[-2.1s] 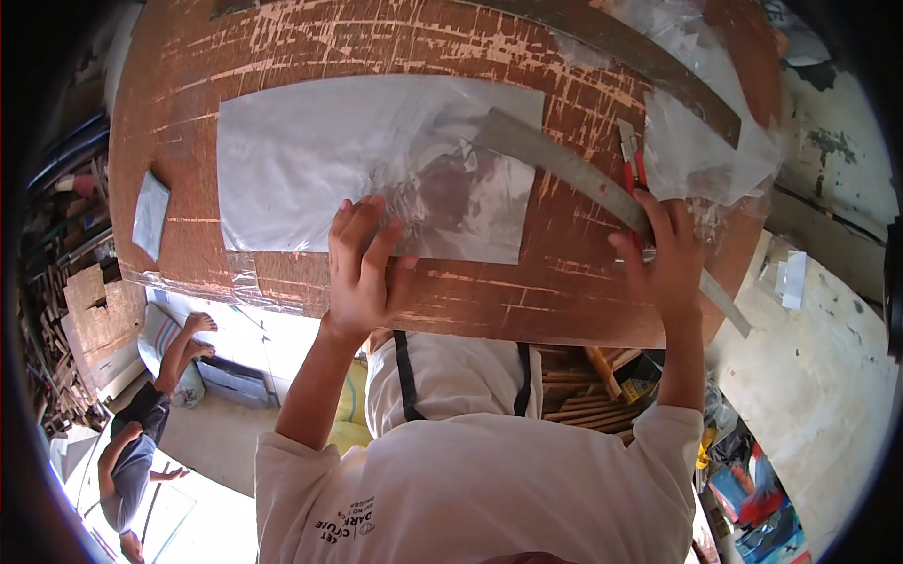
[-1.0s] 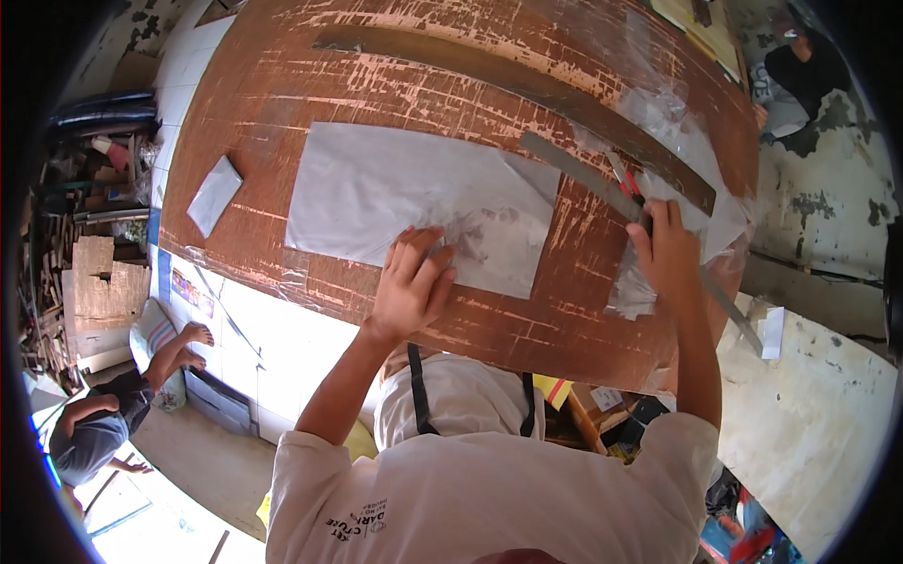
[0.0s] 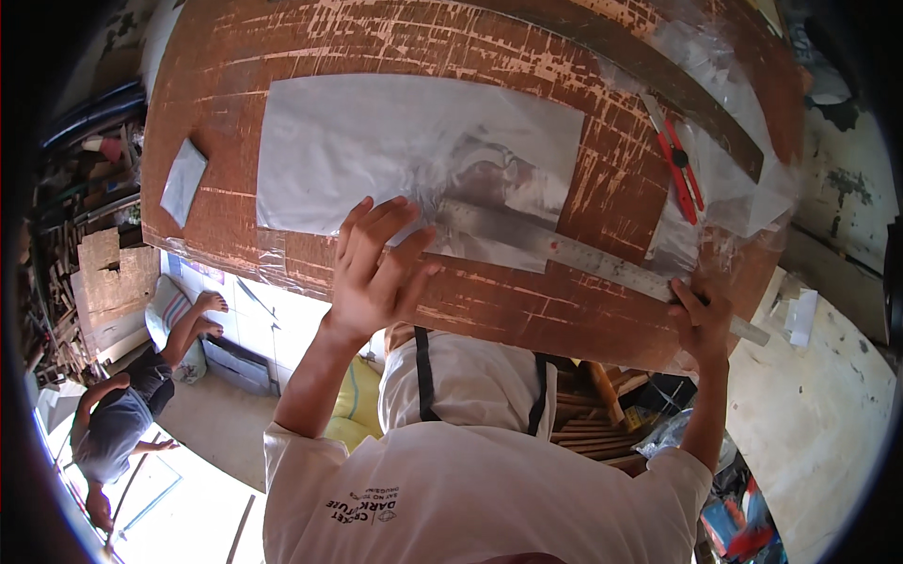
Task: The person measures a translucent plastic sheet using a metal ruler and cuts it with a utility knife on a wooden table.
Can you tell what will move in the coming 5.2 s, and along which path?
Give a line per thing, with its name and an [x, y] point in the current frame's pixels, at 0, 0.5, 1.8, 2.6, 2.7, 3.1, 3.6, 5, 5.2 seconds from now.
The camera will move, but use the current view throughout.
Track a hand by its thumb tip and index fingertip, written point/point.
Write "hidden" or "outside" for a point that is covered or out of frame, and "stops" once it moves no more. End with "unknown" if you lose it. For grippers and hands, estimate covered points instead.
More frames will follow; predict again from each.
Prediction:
silver metal ruler: [621, 272] [613, 263] [619, 257] stops
red utility knife: [677, 162] [677, 162] [677, 162] [679, 169] [675, 177] [550, 234] [289, 239] [135, 363] [134, 358]
left hand: [436, 260]/[430, 231] [436, 252]/[443, 227] [438, 248]/[447, 228] [447, 242]/[452, 224] [449, 247]/[452, 228] [412, 289]/[408, 242] [305, 262]/[302, 238] [140, 365]/[145, 359] [139, 360]/[145, 354]
right hand: [670, 305]/[672, 283] [666, 291]/[665, 267] [666, 289]/[669, 260] [677, 193]/[692, 180] [675, 202]/[689, 193] [571, 263]/[569, 234] [317, 265]/[321, 244] [445, 245]/[435, 239] [444, 241]/[436, 231]

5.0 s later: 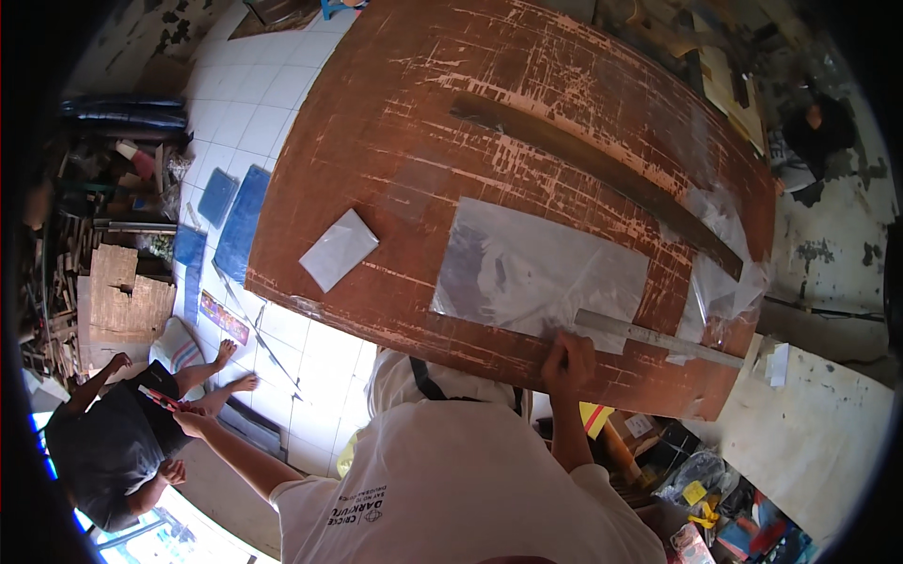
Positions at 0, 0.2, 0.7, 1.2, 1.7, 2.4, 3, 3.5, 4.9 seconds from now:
silver metal ruler: [660, 340] [660, 340] [660, 340] [660, 340] [660, 340] [659, 334] [665, 338] [687, 345] [644, 367]
red utility knife: [169, 403] [169, 397] [175, 381] [128, 302] hidden hidden hidden hidden hidden
left hand: [175, 407]/[182, 402] [176, 401]/[182, 397] [174, 387]/[178, 383] [175, 350]/[173, 347] [401, 315]/[405, 306] outside outside [550, 362]/[555, 357] [552, 344]/[564, 331]
right hand: [564, 339]/[561, 334] [562, 336]/[561, 329] [563, 334]/[563, 327] [563, 334]/[563, 328] [656, 352]/[664, 338] [669, 346]/[672, 331] [675, 346]/[676, 337] [695, 364]/[699, 343] [657, 378]/[655, 361]

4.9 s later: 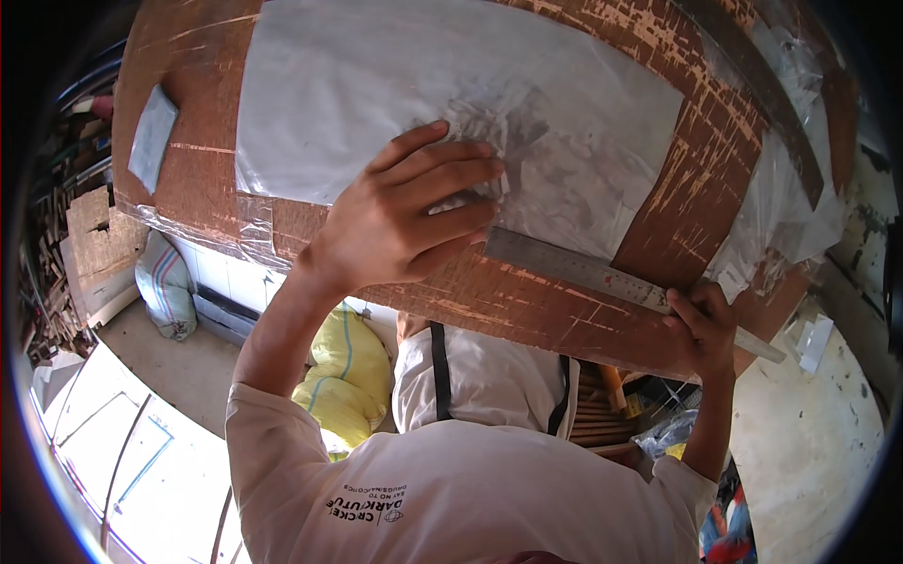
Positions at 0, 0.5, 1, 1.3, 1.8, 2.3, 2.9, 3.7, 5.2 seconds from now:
silver metal ruler: [649, 295] [650, 296] [644, 293] [648, 294] [650, 294] [665, 298] [736, 302] [767, 204] [757, 183]
left hand: [466, 234]/[484, 213] [463, 237]/[481, 216] [471, 250]/[473, 216] [467, 251]/[468, 214] [464, 248]/[464, 215] [473, 238]/[468, 208] [465, 209]/[475, 198] [465, 207]/[476, 194] [468, 136]/[466, 62]
right hand: [667, 318]/[669, 293] [665, 319]/[668, 293] [661, 318]/[663, 291] [660, 316]/[661, 291] [660, 314]/[658, 290] [660, 310]/[660, 287] [714, 299]/[735, 280] [725, 166]/[740, 134] [548, 157]/[564, 94]

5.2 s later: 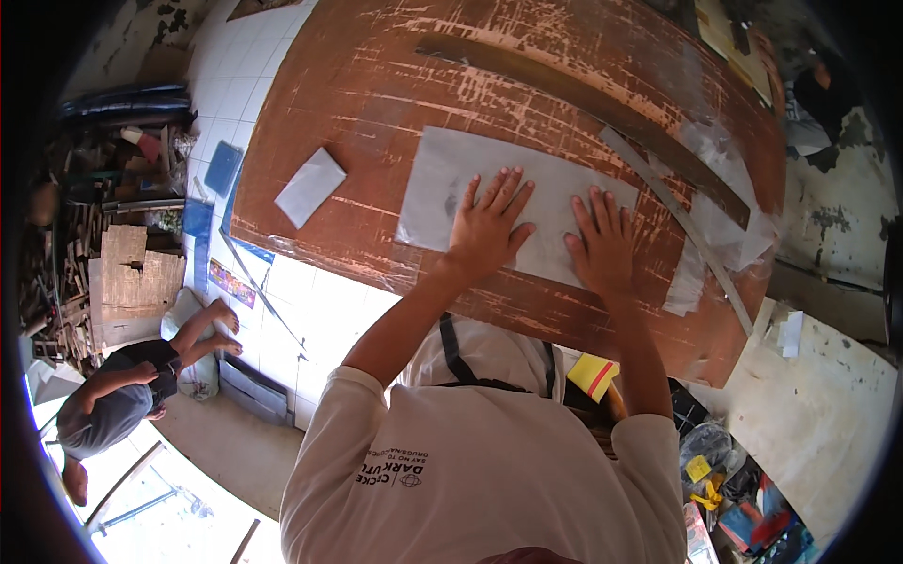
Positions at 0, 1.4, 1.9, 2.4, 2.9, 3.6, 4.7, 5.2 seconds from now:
left hand: [530, 225]/[529, 184] [450, 192]/[432, 150] [443, 193]/[427, 150] [442, 193]/[426, 150] [443, 193]/[426, 149] [443, 192]/[427, 148] [447, 193]/[428, 149] [400, 243]/[412, 207]
right hand: [570, 234]/[576, 199] [580, 237]/[581, 200] [597, 240]/[598, 219] [603, 244]/[616, 227] [608, 245]/[615, 226] [601, 297]/[605, 280] stops

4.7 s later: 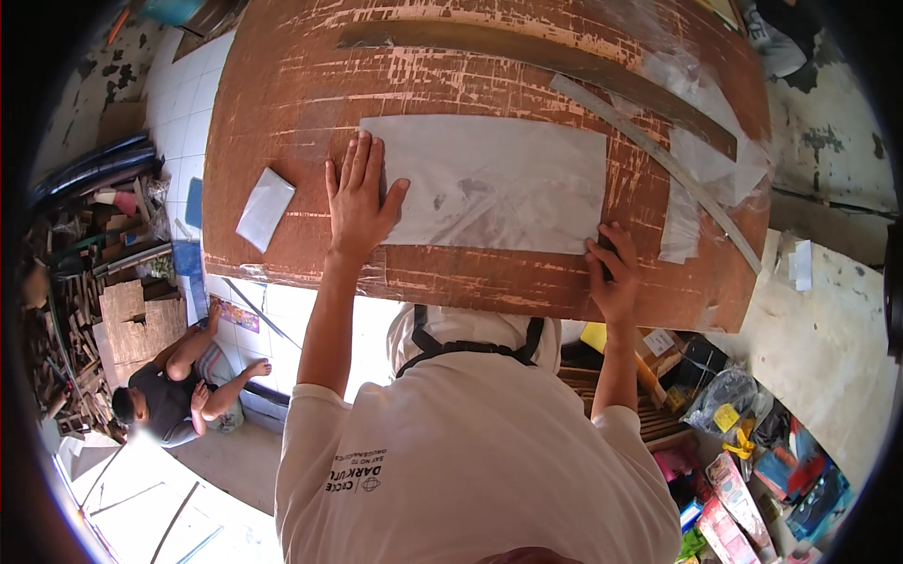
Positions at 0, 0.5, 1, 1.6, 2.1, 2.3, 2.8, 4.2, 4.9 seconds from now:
left hand: [403, 181]/[374, 141] [364, 244]/[367, 205] [365, 244]/[373, 221] [366, 244]/[373, 224] [392, 269]/[395, 246] [402, 286]/[426, 262] [385, 275]/[415, 245] [425, 264]/[460, 249] [429, 263]/[463, 247]
right hand: [594, 255]/[591, 243] [596, 254]/[592, 242] [596, 253]/[592, 241] [592, 250]/[592, 234] [424, 128]/[412, 116] [417, 105]/[406, 92] [413, 104]/[400, 95] [467, 104]/[457, 94] [466, 105]/[456, 97]

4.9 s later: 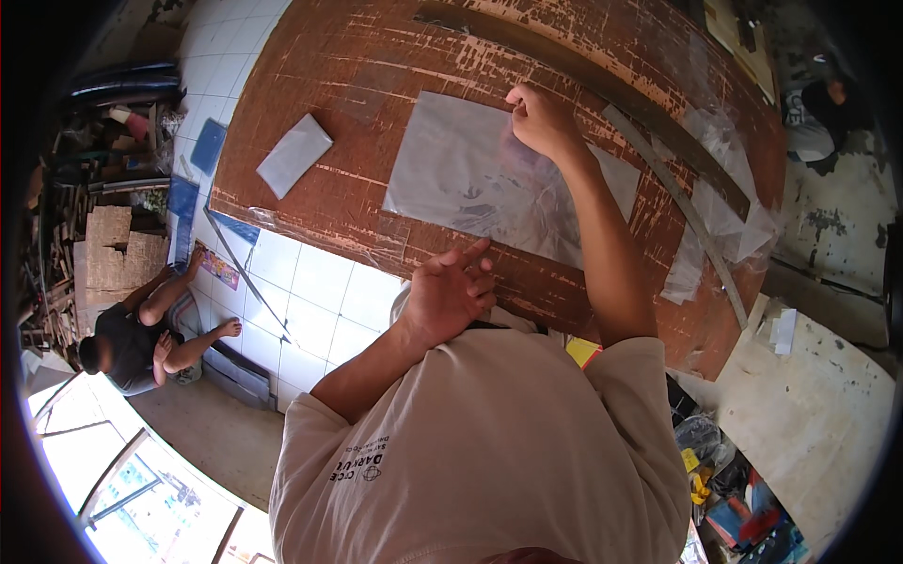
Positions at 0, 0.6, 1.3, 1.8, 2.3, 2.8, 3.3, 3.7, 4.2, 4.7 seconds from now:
left hand: [455, 248]/[488, 242] [478, 256]/[501, 254] [553, 271]/[569, 277] [552, 270]/[569, 273] [540, 279]/[561, 271] [468, 160]/[469, 118] [463, 164]/[463, 125] stops
right hand: [521, 110]/[512, 99] [584, 111]/[569, 105] [607, 147]/[597, 134] [602, 151]/[594, 140] [585, 185]/[587, 164] [535, 203]/[574, 172] [529, 205]/[567, 174] [524, 193]/[561, 164] [514, 187]/[544, 155] [557, 209]/[590, 183]

